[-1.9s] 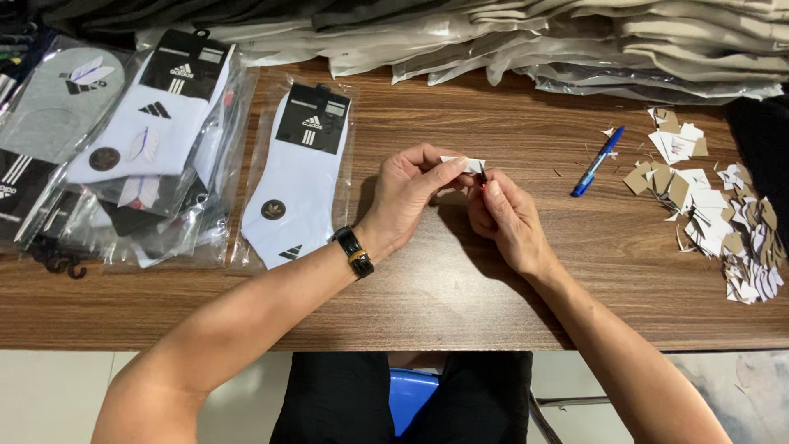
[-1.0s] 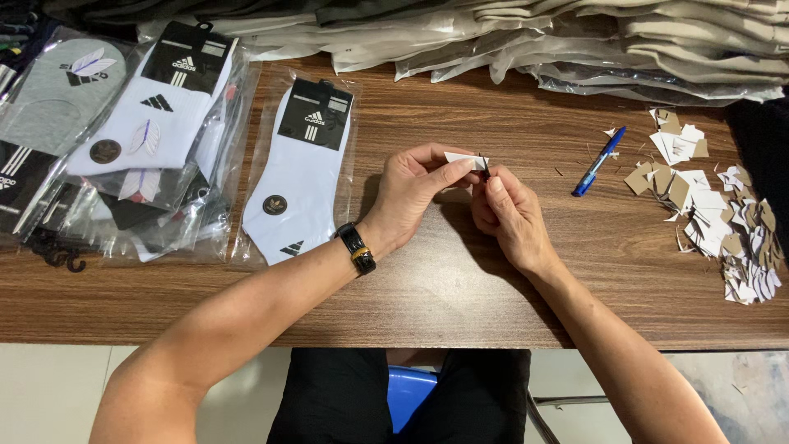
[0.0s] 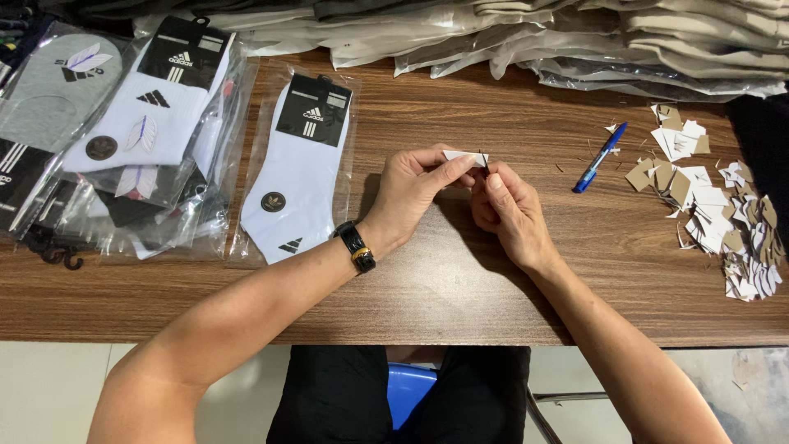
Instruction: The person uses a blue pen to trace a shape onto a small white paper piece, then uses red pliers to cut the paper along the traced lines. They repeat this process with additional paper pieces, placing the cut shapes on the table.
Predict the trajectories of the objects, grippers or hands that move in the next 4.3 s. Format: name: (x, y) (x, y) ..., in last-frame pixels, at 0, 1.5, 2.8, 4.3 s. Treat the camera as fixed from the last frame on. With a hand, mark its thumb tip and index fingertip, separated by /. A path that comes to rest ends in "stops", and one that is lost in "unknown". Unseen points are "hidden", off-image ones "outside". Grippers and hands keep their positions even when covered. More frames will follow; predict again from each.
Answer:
small white paper shape: (467, 158) (467, 160) (470, 170) (500, 156)
red thread snips: (486, 169) (487, 168) (494, 175) (574, 153)
left hand: (466, 165)/(476, 162) (465, 165)/(475, 166) (474, 175)/(483, 178) (489, 171)/(499, 154)
right hand: (496, 177)/(478, 195) (498, 174)/(483, 193) (500, 178)/(504, 204) (521, 148)/(506, 161)

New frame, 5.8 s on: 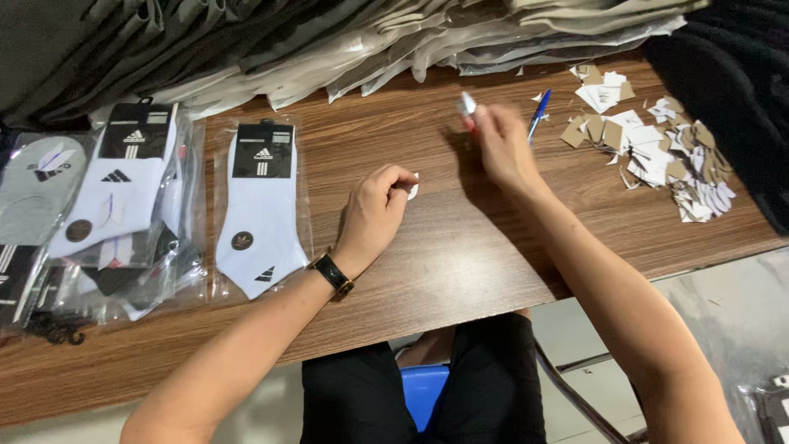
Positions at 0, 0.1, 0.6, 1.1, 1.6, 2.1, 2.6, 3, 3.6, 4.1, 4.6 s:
small white paper shape: (412, 190) (413, 188) (415, 184) (413, 183) (416, 185) (417, 189) (417, 188) (409, 194) (413, 210) (407, 219) (407, 219)
red thread snips: (470, 122) (501, 119) (481, 152) stops
blue pen: (539, 115) (539, 115) (538, 119) (513, 110) (551, 84) (501, 93) (520, 83) (533, 124) (514, 135) (491, 233) (507, 234)
white paper offcut: (467, 102) (501, 93) hidden hidden hidden hidden hidden hidden hidden hidden hidden
left hand: (400, 186)/(413, 181) (401, 188)/(413, 183) (402, 188)/(414, 184) (400, 188)/(412, 185) (398, 186)/(413, 182) (401, 187)/(415, 186) (398, 188)/(413, 185) (387, 175)/(401, 171) (392, 241)/(413, 218) (434, 322)/(449, 317) (452, 404)/(451, 393)
right hand: (480, 109)/(465, 125) (503, 99)/(496, 119) (533, 110)/(554, 103) (519, 106)/(505, 115) (545, 86)/(533, 93) (513, 98)/(522, 101) (535, 95)/(545, 103) (548, 139)/(547, 121) (522, 172)/(501, 151) (485, 244)/(486, 224) (488, 216)/(482, 205)

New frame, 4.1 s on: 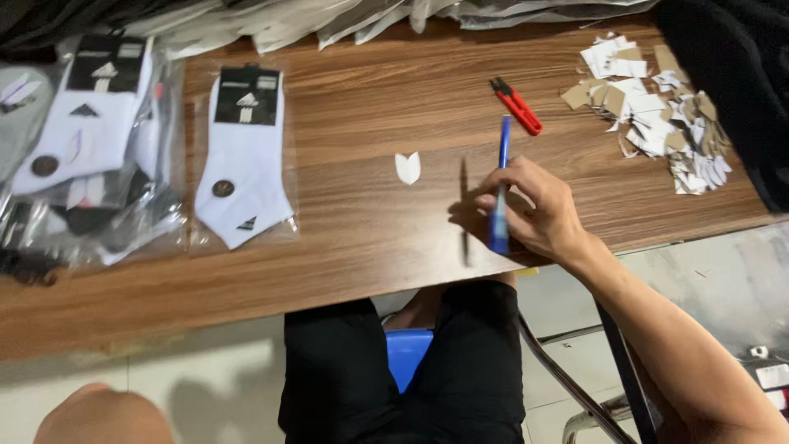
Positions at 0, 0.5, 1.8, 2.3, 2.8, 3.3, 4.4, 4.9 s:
blue pen: (502, 185) (525, 185) (496, 142) (493, 161) (492, 160) (492, 160) (495, 156) (498, 151)
left hand: (432, 270)/(448, 266) (445, 347)/(445, 336) (425, 235)/(419, 178) (419, 229)/(414, 179) stops
right hand: (490, 201)/(495, 180) (498, 171)/(493, 160) (459, 152)/(466, 150) (450, 169)/(464, 166) (450, 169)/(462, 165) (448, 171)/(461, 166) (452, 161)/(465, 160) (458, 155)/(469, 155)

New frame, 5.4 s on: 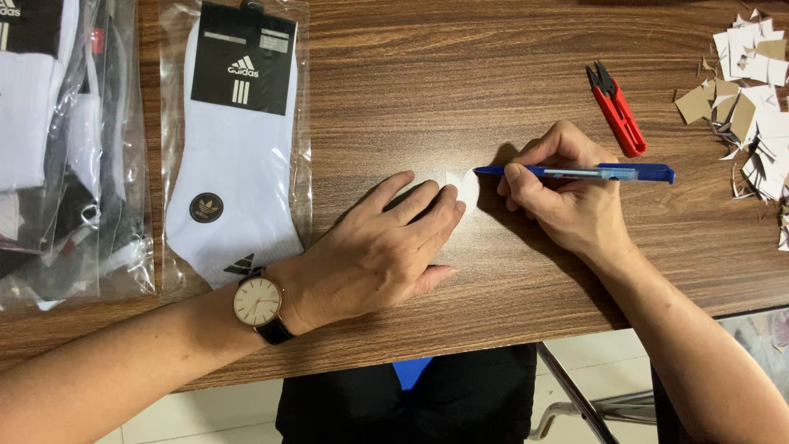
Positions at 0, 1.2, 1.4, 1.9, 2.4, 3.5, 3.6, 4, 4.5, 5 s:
small white paper shape: (465, 187) (465, 187) (465, 187) (465, 187) (465, 187) (465, 187) (465, 187) (463, 189) (468, 211) (466, 208)
blue pen: (574, 173) (583, 184) (581, 187) (576, 197) (580, 178) (572, 196) (571, 197) (588, 182) (577, 187) (575, 188)
left hand: (449, 275)/(454, 205) (449, 278)/(459, 205) (451, 278)/(456, 206) (450, 276)/(454, 206) (447, 274)/(452, 207) (448, 271)/(449, 206) (448, 271)/(448, 207) (449, 272)/(458, 207) (447, 282)/(457, 226) (445, 281)/(458, 226)
right hand: (511, 168)/(527, 169) (516, 187)/(533, 186) (513, 193)/(531, 192) (508, 205)/(527, 204) (511, 179)/(526, 179) (505, 201)/(522, 200) (505, 204)/(522, 204) (520, 184)/(533, 186) (508, 196)/(526, 191) (507, 197)/(523, 192)

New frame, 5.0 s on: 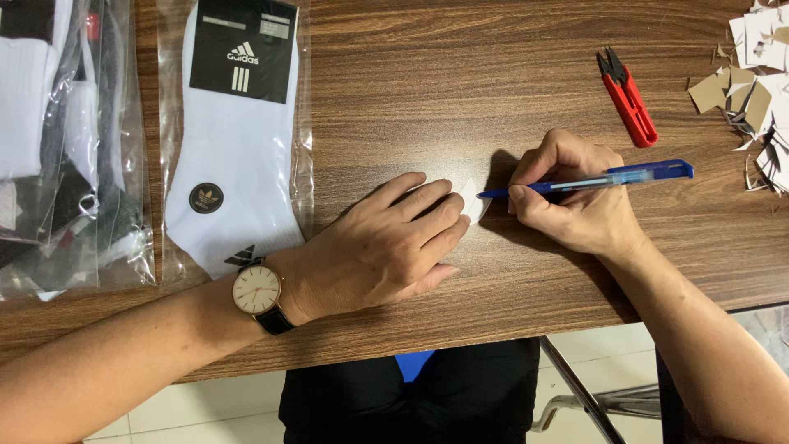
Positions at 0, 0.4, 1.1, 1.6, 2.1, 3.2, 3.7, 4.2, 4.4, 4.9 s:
blue pen: (586, 181) (584, 178) (581, 176) (577, 181) (576, 177) (570, 189) (570, 193) (564, 194) stops
left hand: (450, 275)/(464, 219) (452, 275)/(463, 220) (453, 275)/(462, 222) (448, 276)/(466, 216) (448, 276)/(466, 218) (447, 275)/(464, 216) (448, 275)/(464, 215) (448, 257)/(460, 213) (429, 232)/(455, 195) (418, 233)/(461, 190)
right hand: (514, 191)/(531, 185) (515, 183)/(531, 179) (512, 177)/(529, 174) (510, 173)/(528, 173) (508, 170)/(526, 171) (499, 189)/(519, 187) (498, 197)/(515, 193) (495, 203)/(512, 199) stops

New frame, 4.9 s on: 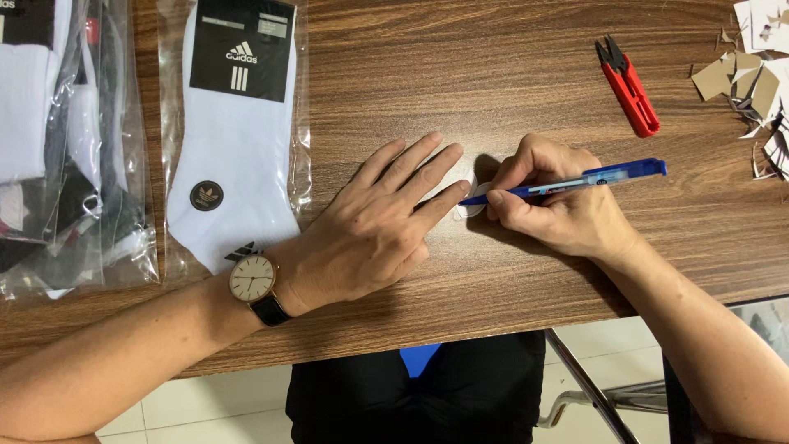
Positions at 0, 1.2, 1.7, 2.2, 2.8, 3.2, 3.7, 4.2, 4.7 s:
blue pen: (563, 184) (595, 163) (580, 173) (574, 173) (572, 176) (570, 168) (572, 166) (569, 176) (571, 176)
left hand: (417, 227)/(458, 183) (416, 213)/(455, 180) (426, 242)/(462, 208) stops
right hand: (495, 199)/(512, 195) (530, 165)/(538, 154) (513, 194)/(526, 189) (507, 194)/(521, 190) (505, 195)/(518, 190) (507, 181)/(519, 176) (508, 177)/(520, 172) (504, 191)/(516, 186) (505, 190)/(516, 188)

